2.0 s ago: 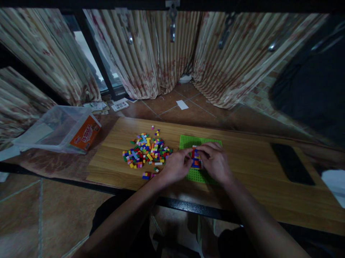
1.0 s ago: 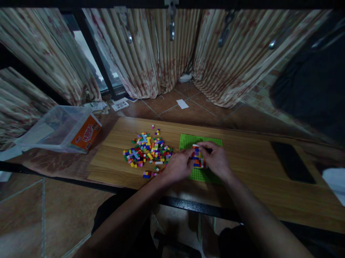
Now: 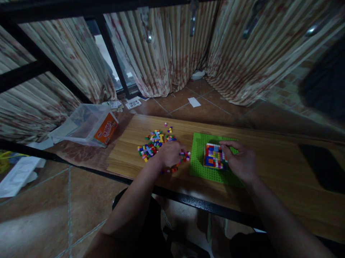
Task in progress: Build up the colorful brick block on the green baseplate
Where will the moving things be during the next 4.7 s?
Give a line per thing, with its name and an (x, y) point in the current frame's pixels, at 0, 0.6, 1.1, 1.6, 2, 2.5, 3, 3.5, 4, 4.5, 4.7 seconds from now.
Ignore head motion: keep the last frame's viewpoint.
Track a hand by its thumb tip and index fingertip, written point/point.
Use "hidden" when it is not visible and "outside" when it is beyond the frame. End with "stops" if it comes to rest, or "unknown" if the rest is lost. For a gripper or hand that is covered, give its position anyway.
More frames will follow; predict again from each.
small white brick: hidden hidden hidden hidden hidden hidden hidden hidden (194, 155) (209, 152) (212, 151)
left hand: (180, 155)/(185, 155) (187, 152)/(186, 155) (205, 149)/(206, 150) (206, 148)/(207, 150) (206, 149)/(207, 151) (206, 149)/(207, 150) (181, 153)/(182, 153) (170, 162)/(170, 162) (191, 157)/(191, 159) (207, 155)/(209, 157) (208, 153)/(209, 154)
right hand: (222, 145)/(219, 145) (223, 145)/(219, 145) (223, 145)/(218, 145) (216, 148)/(210, 147) (214, 149)/(207, 147) (214, 151)/(206, 148) (222, 150)/(216, 143) (221, 152)/(215, 148) (209, 156)/(204, 150) (212, 156)/(205, 153) (216, 153)/(211, 151)

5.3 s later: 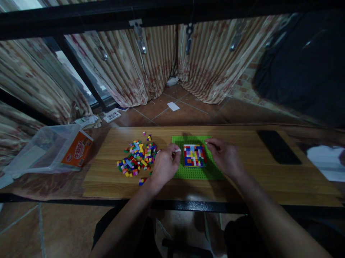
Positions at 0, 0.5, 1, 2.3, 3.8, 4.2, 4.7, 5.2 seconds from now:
small white brick: (206, 143) (200, 147) (196, 150) hidden hidden hidden hidden hidden
small white brick: (178, 150) (179, 151) (178, 152) (182, 155) (183, 155) (185, 153) (186, 154) (209, 141)
left hand: (179, 153)/(180, 153) (179, 153)/(181, 154) (179, 154)/(180, 154) (183, 157)/(184, 158) stops
right hand: (208, 144)/(203, 143) (202, 148)/(199, 147) (195, 149)/(195, 148) (194, 149)/(195, 142) (196, 149)/(194, 143) (188, 157)/(184, 151) (188, 156)/(186, 155) (207, 142)/(208, 142)

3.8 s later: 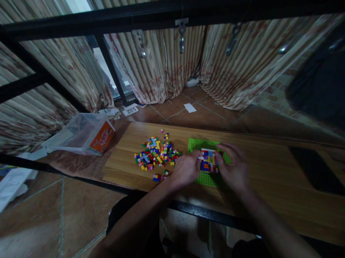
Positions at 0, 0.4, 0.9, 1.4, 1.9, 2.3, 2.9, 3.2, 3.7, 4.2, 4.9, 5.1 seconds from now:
small white brick: (201, 158) (204, 156) (205, 158) (233, 148) (228, 150) (224, 152) (223, 153) (222, 152) hidden hidden hidden hidden
small white brick: hidden hidden hidden (202, 156) (200, 156) (200, 157) (200, 157) (201, 157) (200, 158) (199, 156) (208, 162) (209, 162)
left hand: (200, 160)/(202, 158) (202, 160)/(206, 154) (204, 161)/(206, 158) (202, 160)/(205, 155) (201, 159)/(205, 155) (201, 159)/(205, 156) (201, 159)/(204, 156) (201, 160)/(205, 157) (201, 161)/(204, 152) (199, 159)/(202, 154) (210, 162)/(208, 164) (213, 162)/(208, 165)
right hand: (216, 154)/(214, 147) (207, 161)/(203, 154) (208, 160)/(205, 159) (231, 149)/(232, 149) (229, 151)/(225, 150) (226, 153)/(223, 153) (223, 154)/(222, 154) (221, 153)/(223, 151) (220, 153)/(219, 149) (220, 152)/(219, 148) (208, 164)/(206, 160) (208, 164)/(205, 161)

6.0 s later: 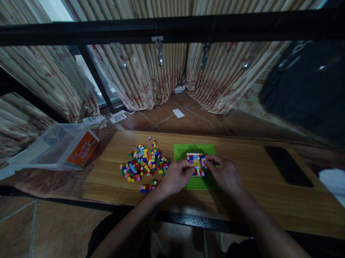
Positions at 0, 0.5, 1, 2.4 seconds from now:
right hand: (206, 160)/(204, 161) (203, 159)/(200, 160) (203, 158)/(201, 161) (204, 154)/(203, 148)

